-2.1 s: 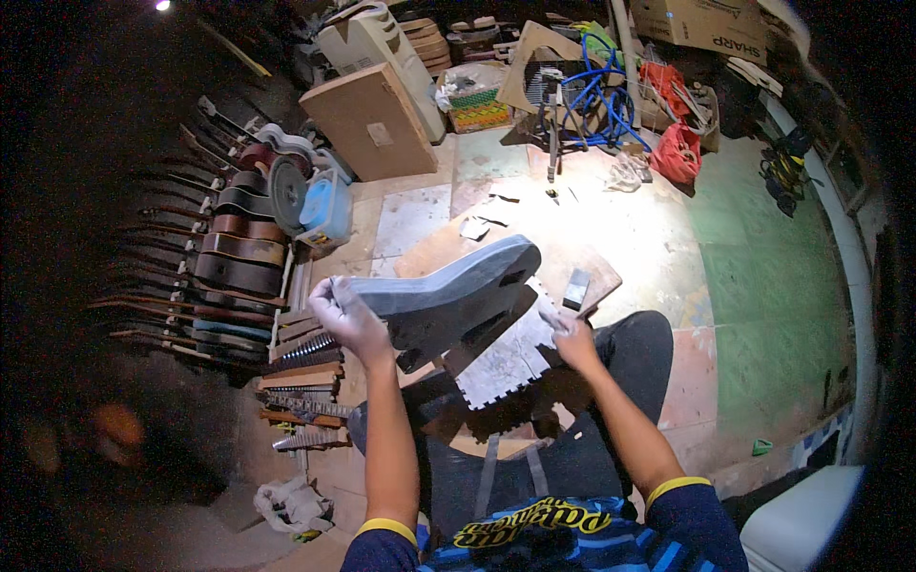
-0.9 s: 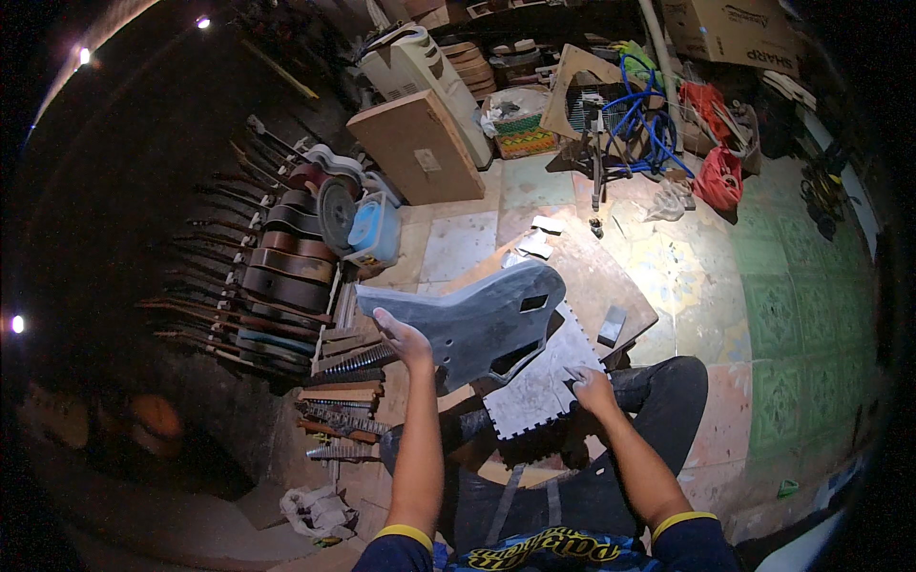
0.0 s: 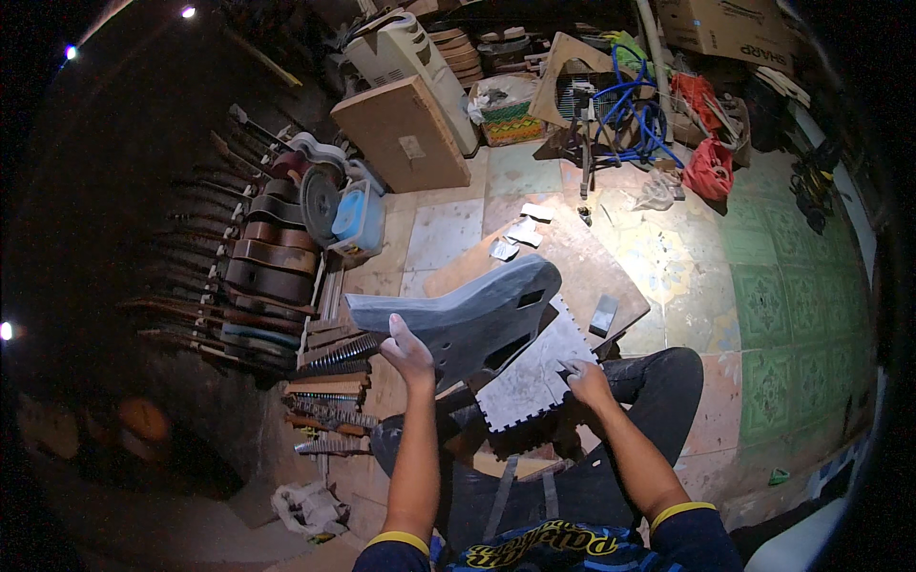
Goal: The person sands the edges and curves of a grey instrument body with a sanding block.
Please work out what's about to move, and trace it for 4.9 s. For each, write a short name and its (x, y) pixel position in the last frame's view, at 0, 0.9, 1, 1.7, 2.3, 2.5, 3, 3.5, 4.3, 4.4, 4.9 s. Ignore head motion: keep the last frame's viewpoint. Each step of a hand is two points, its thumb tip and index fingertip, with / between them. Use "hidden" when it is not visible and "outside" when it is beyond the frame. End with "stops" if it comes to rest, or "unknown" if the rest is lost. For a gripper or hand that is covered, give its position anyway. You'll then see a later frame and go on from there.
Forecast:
grey guitar body: (469, 320) (501, 364) (502, 365) (512, 377) (511, 377) (513, 377) (510, 376) (512, 375) stops
small sandpaper-wrapped sanding block: (568, 368) (461, 407) (462, 409) (487, 432) (469, 456) (471, 448) (483, 428) (495, 414) (495, 416) (475, 454) (474, 434)
left hand: (387, 313)/(409, 341) (470, 423)/(448, 373) (471, 426)/(449, 376) (488, 441)/(469, 399) (486, 444)/(466, 399) (488, 444)/(467, 397) (492, 443)/(463, 396) (490, 439)/(465, 394) (489, 444)/(462, 396) (488, 439)/(464, 393) (492, 448)/(466, 399)
right hand: (571, 377)/(564, 363) (491, 443)/(460, 409) (490, 447)/(461, 411) (495, 462)/(482, 443) (482, 481)/(473, 457) (490, 470)/(477, 449) (499, 455)/(483, 435) (496, 452)/(487, 432) (501, 454)/(489, 436) (494, 472)/(482, 446) (485, 479)/(486, 464)

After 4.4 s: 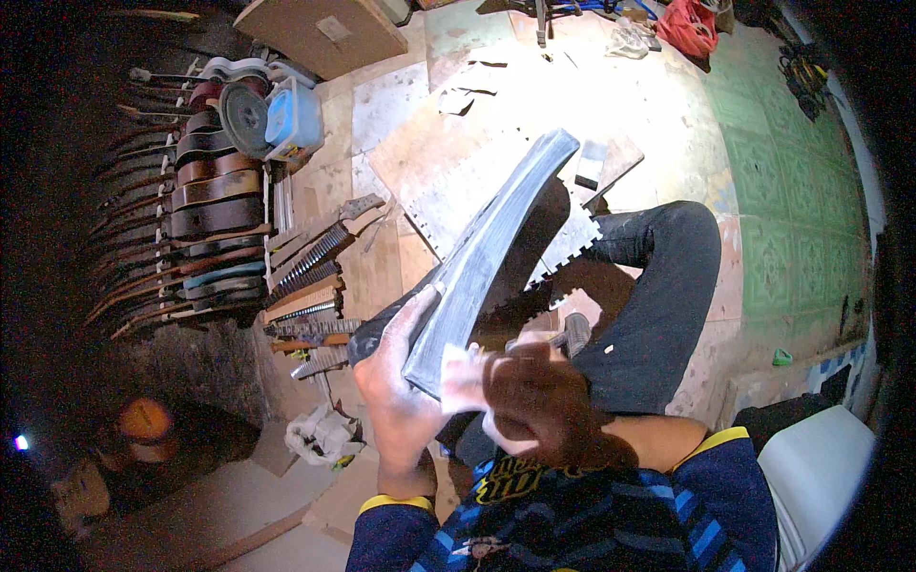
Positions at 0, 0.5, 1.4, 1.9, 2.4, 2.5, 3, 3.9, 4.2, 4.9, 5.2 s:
small sandpaper-wrapped sanding block: (457, 378) (450, 346) (460, 370) (454, 361) (448, 343) (461, 352) (445, 366) (452, 361) (465, 326) (442, 381) (446, 369)
left hand: (471, 350)/(424, 294) (478, 362)/(429, 300) (469, 356)/(425, 298) (475, 355)/(414, 293) (480, 351)/(415, 285) (478, 349)/(413, 286) (466, 350)/(407, 286) (477, 350)/(407, 279) (477, 353)/(405, 282) (463, 344)/(395, 284) (463, 342)/(392, 282)
right hand: (486, 401)/(464, 362) (478, 406)/(474, 386) (478, 396)/(435, 367) (481, 384)/(458, 373) (485, 381)/(448, 359) (485, 380)/(448, 357) (482, 399)/(443, 372) (474, 404)/(442, 366) (483, 381)/(457, 348) (473, 421)/(449, 379) (480, 388)/(450, 353)

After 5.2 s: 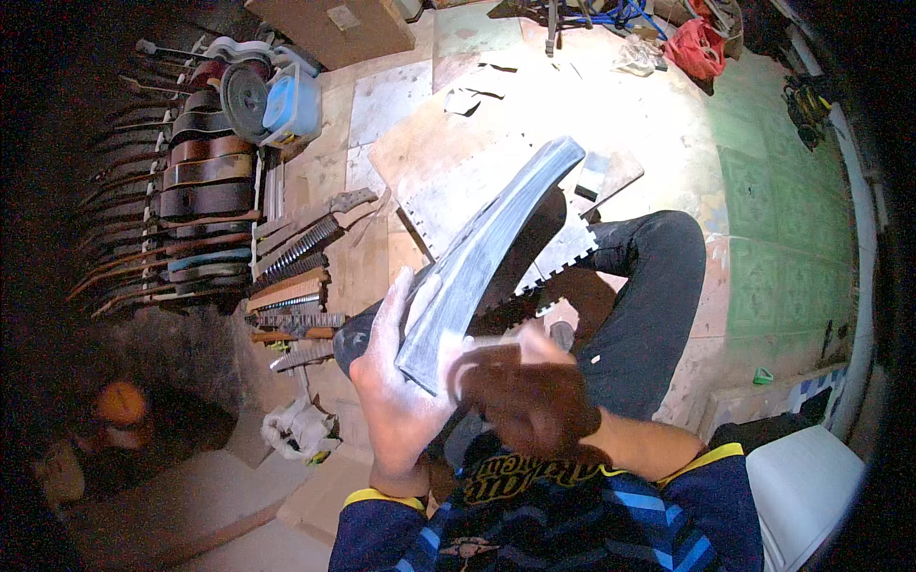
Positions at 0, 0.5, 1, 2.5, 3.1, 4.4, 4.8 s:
grey guitar body: (488, 252) (492, 248) (491, 244) (489, 241) (435, 196) (428, 171) (427, 175)
small sandpaper-wrapped sanding block: (451, 365) (464, 323) (483, 271) (505, 204) (557, 219) (541, 236) (540, 237)
left hand: (470, 338)/(402, 272) (471, 338)/(406, 269) (465, 335)/(401, 267) (463, 328)/(425, 291) (381, 207)/(353, 199) (379, 160)/(371, 175) (387, 170)/(375, 185)
right hand: (483, 386)/(458, 348) (497, 350)/(470, 317) (502, 316)/(476, 285) (552, 233)/(520, 194) (562, 237)/(553, 213) (550, 250)/(535, 231) (550, 251)/(535, 232)

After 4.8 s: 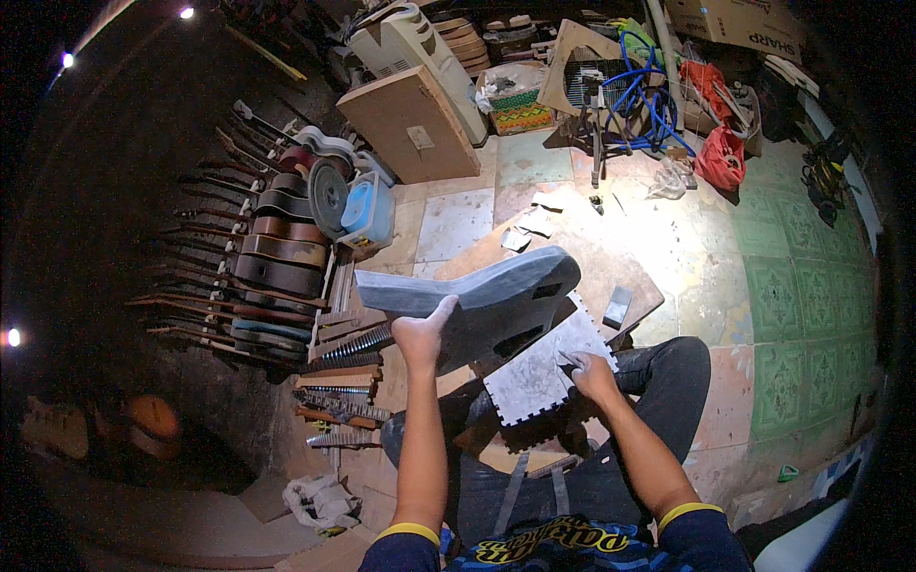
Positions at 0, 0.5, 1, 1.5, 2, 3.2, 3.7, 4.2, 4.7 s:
grey guitar body: (481, 305) (482, 306) (482, 308) (484, 313) (523, 343) (515, 354) (503, 352) stops
small sandpaper-wrapped sanding block: (571, 360) (569, 360) (569, 360) (571, 351) (483, 378) (438, 410) (426, 405) (408, 386) (548, 308)
left hand: (450, 297)/(439, 307) (418, 290)/(422, 303) (388, 306)/(417, 316) (371, 330)/(383, 301) (457, 423)/(446, 353) (457, 424)/(445, 382) (438, 423)/(430, 373) (430, 419)/(418, 368) (452, 362)/(422, 355)
right hand: (578, 372)/(567, 356) (576, 373)/(566, 355) (576, 374)/(567, 355) (575, 366)/(565, 345) (506, 424)/(480, 383) (479, 454)/(436, 404) (472, 443)/(422, 403) (461, 425)/(417, 386) (562, 334)/(546, 298)

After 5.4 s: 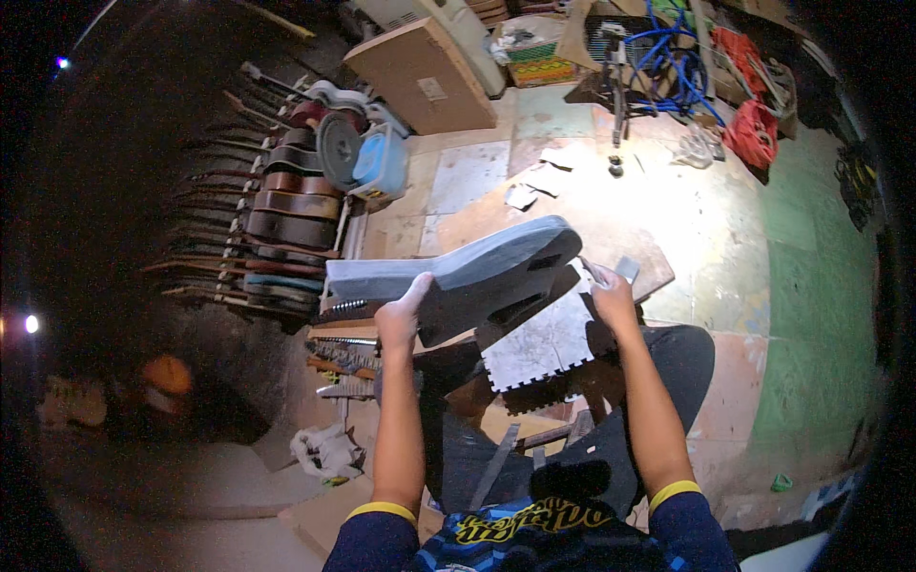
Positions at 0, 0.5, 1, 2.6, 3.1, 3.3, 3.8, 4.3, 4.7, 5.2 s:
grey guitar body: (472, 277) (471, 274) (470, 275) (451, 333) (461, 331) (470, 326) (469, 339) (483, 332) stops
small sandpaper-wrapped sanding block: (591, 270) (571, 276) (568, 283) (446, 351) (427, 367) (418, 377) (520, 316) (582, 279) (524, 319) (588, 274)
left hand: (425, 274)/(420, 284) (419, 261)/(414, 265) (420, 264)/(410, 267) (387, 385)/(412, 361) (390, 387)/(410, 368) (388, 386)/(408, 367) (444, 372)/(422, 363) stops
right hand: (595, 286)/(588, 264) (573, 292)/(567, 270) (570, 298)/(564, 277) (470, 401)/(435, 364) (463, 401)/(425, 363) (459, 417)/(419, 376) (549, 340)/(529, 302) (586, 321)/(573, 281) (557, 341)/(534, 306) (591, 312)/(579, 272)

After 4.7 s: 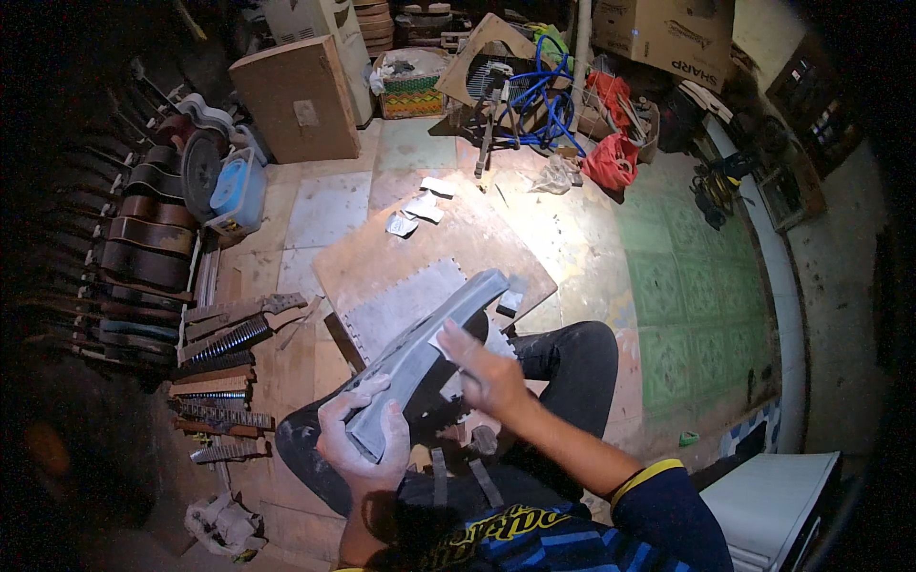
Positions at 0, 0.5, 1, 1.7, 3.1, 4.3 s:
grey guitar body: (428, 353) (436, 354) (434, 353) (425, 353) (404, 357) (411, 359)
small sandpaper-wrapped sanding block: (442, 340) (499, 290) (513, 288) (485, 288) (376, 413) (473, 292)
left hand: (389, 405)/(365, 395) (396, 403)/(373, 392) (399, 407)/(374, 395) (390, 398)/(361, 385) (333, 446)/(353, 391) (335, 410)/(350, 379)
right hand: (478, 357)/(453, 325) (503, 325)/(491, 289) (509, 326)/(491, 289) (501, 324)/(487, 284) (418, 449)/(375, 403) (485, 331)/(462, 292)

